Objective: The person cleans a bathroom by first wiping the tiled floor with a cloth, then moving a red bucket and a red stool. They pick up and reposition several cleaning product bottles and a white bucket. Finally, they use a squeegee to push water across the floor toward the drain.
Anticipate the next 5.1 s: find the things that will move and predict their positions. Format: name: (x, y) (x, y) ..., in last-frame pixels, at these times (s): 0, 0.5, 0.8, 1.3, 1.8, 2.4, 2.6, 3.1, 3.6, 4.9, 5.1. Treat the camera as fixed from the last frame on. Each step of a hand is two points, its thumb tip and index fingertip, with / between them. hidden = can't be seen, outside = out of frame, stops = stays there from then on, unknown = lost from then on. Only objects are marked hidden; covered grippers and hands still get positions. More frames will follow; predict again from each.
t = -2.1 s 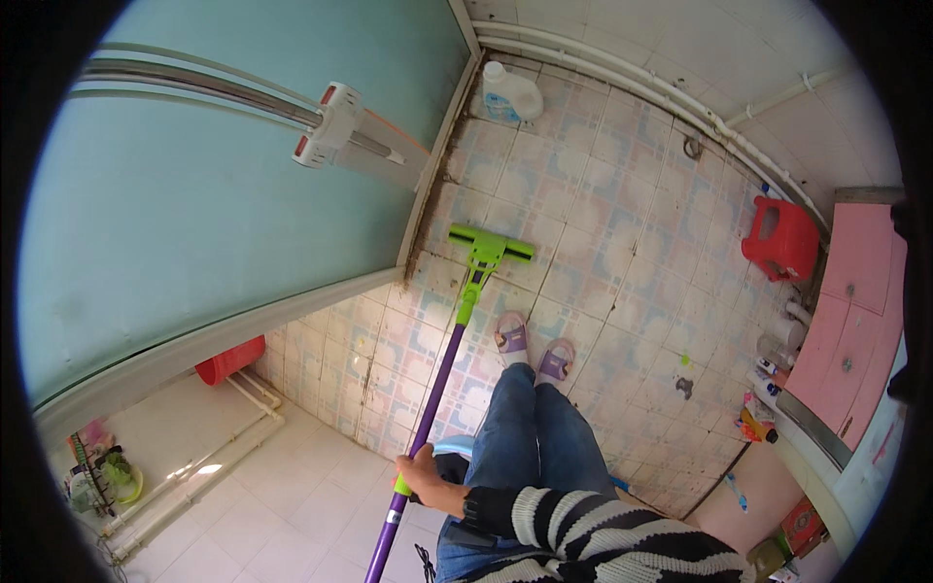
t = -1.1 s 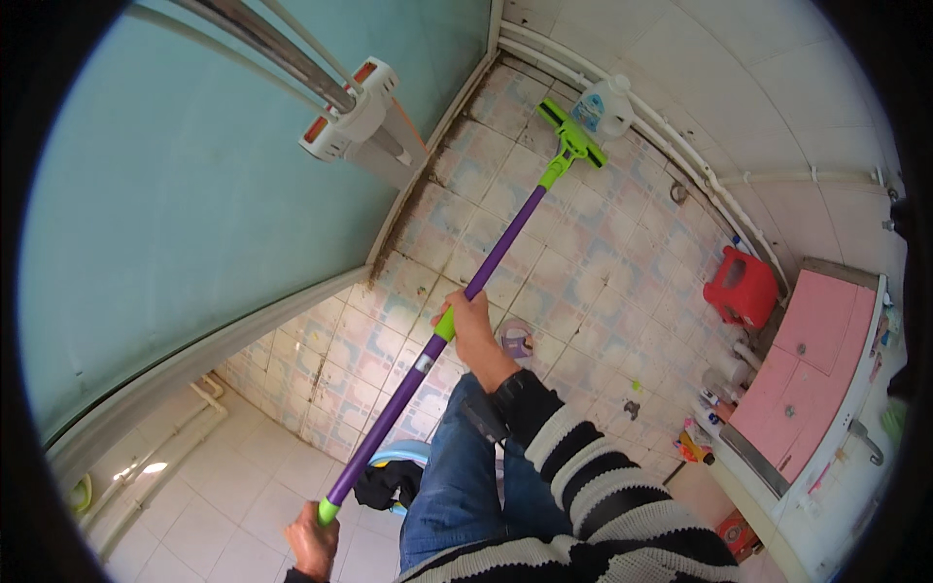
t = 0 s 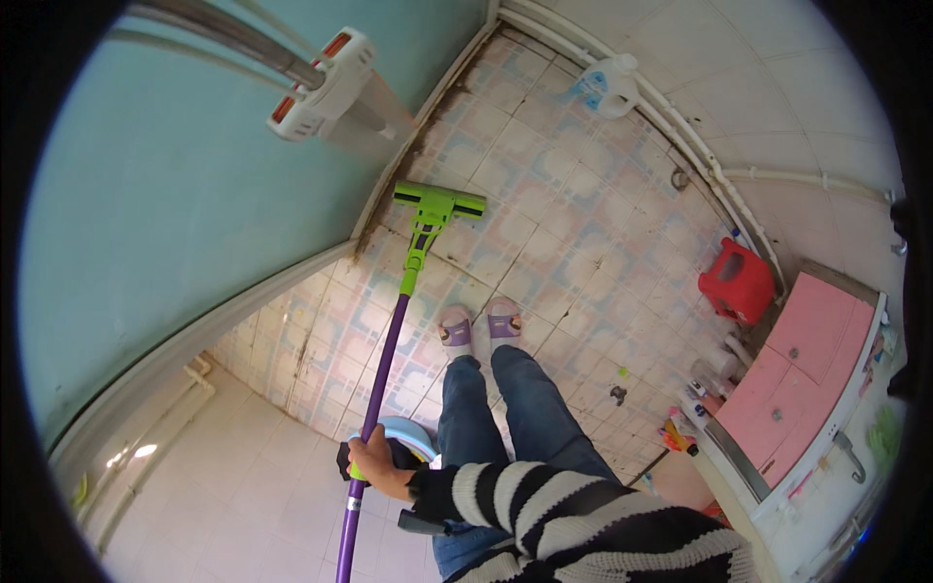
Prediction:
green and purple squeegee mop: (369, 426) (480, 183) (407, 324) (354, 468) (382, 400) (279, 478) (321, 463) (349, 421) (328, 458) (318, 470) (280, 468)
dark gray clump of debris: (618, 395) (618, 395) (618, 395) (618, 395) (618, 395) (618, 395) (618, 395) (618, 395) (618, 395) (447, 355) (382, 353)
left hand: outside (427, 444)/(411, 437) (372, 526)/(363, 523) outside (313, 546)/(304, 541) outside outside outside/(306, 581) outside outside unknown
right hand: (355, 432)/(365, 427) (470, 188)/(469, 198) (410, 311)/(418, 313) (342, 470)/(351, 466) (395, 366)/(396, 370) (266, 485)/(276, 484) (304, 463)/(314, 462) (339, 411)/(351, 406) (321, 470)/(329, 467) (299, 442)/(307, 443) (253, 437)/(254, 440)

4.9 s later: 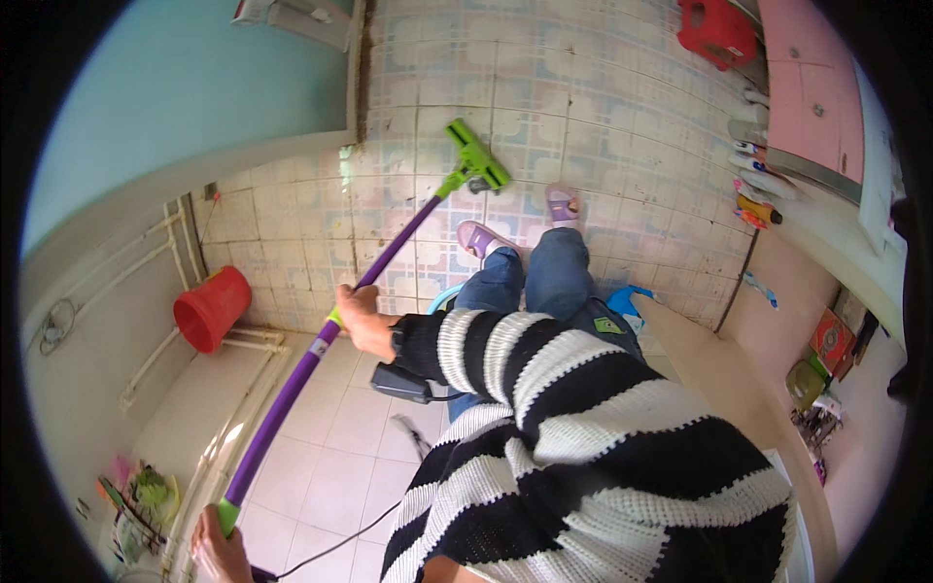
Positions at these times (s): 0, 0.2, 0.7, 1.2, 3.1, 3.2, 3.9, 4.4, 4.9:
green and purple squeegee mop: (359, 289) (314, 293) (566, 129) (728, 126) (647, 166) (663, 195) (261, 308) (293, 275) (293, 383)
dark gray clump of debris: (478, 185) (414, 207) (376, 228) stops
left hand: (225, 527)/(214, 510) (209, 565)/(190, 547) (183, 488)/(153, 464) (667, 243)/(674, 194) (366, 414)/(359, 368) (580, 265)/(582, 228) outside/(176, 558) outside outside
right hand: (342, 284)/(356, 294) (294, 297)/(299, 307) (499, 142)/(497, 152) (675, 130)/(672, 133) (592, 209)/(600, 191) (651, 198)/(655, 194) (280, 283)/(284, 290) (346, 248)/(352, 252) (327, 332)/(331, 336)

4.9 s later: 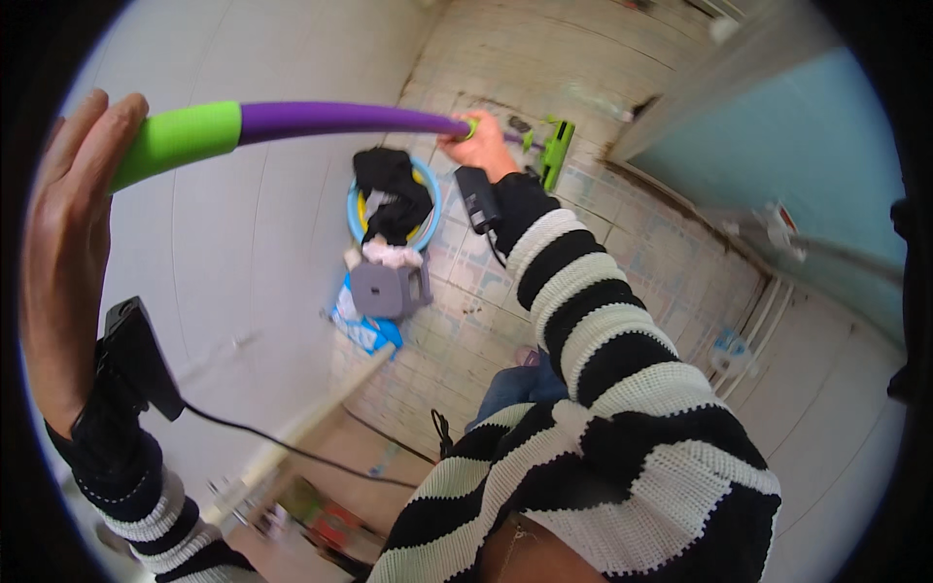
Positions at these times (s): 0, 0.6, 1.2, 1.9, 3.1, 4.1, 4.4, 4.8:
green and purple squeegee mop: (455, 127) (438, 425) (488, 511) (463, 190) (523, 162) (484, 375) (423, 212) (469, 157)
dark gray clump of debris: (519, 124) (519, 124) (519, 124) hidden (539, 12) (550, 7) stops
left hand: (92, 191)/(106, 148) outside outside (426, 354)/(420, 348) (471, 339)/(468, 335) (467, 555)/(459, 551) (402, 403)/(393, 394) (447, 338)/(441, 336)
right hand: (466, 113)/(459, 114) (448, 407)/(450, 409) (481, 522)/(485, 525) (491, 158)/(493, 162) (552, 135)/(556, 142) (471, 388)/(473, 394) (448, 223)/(441, 217) (497, 145)/(501, 151)

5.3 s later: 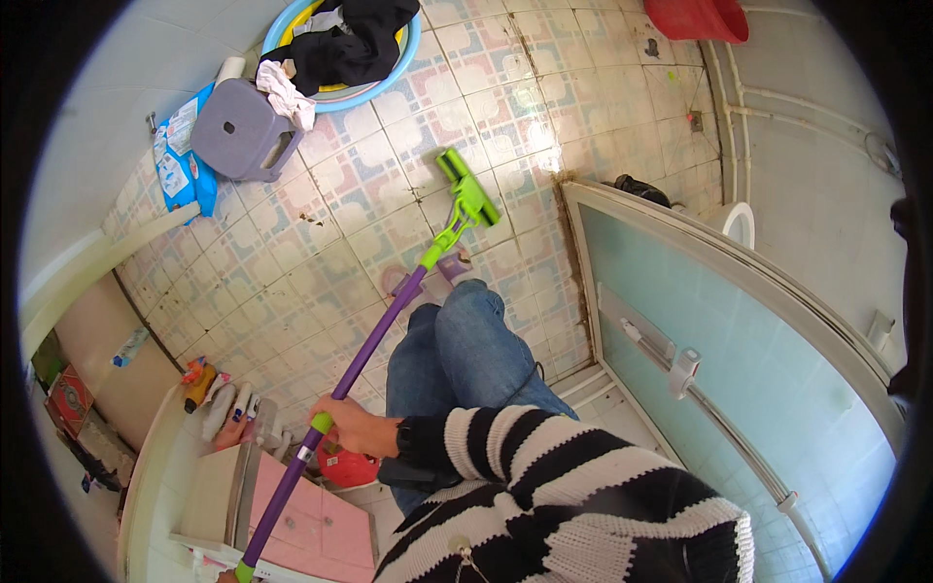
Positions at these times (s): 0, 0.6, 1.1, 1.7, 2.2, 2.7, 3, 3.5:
green and purple squeegee mop: (338, 395) (543, 164) (538, 164) (485, 187) (412, 358) (318, 426) (190, 399) (305, 381)
left hand: outside/(235, 576) (299, 366)/(300, 354) (356, 405)/(346, 396) (385, 459)/(379, 460) (410, 526)/(401, 523) (475, 543)/(471, 546) (341, 468)/(335, 472) (499, 509)/(490, 505)
right hand: (311, 410)/(313, 415) (508, 172)/(504, 176) (521, 162)/(520, 168) (476, 180)/(478, 188) (435, 346)/(439, 342) (320, 444)/(325, 444) (204, 384)/(208, 380) (324, 391)/(323, 377)

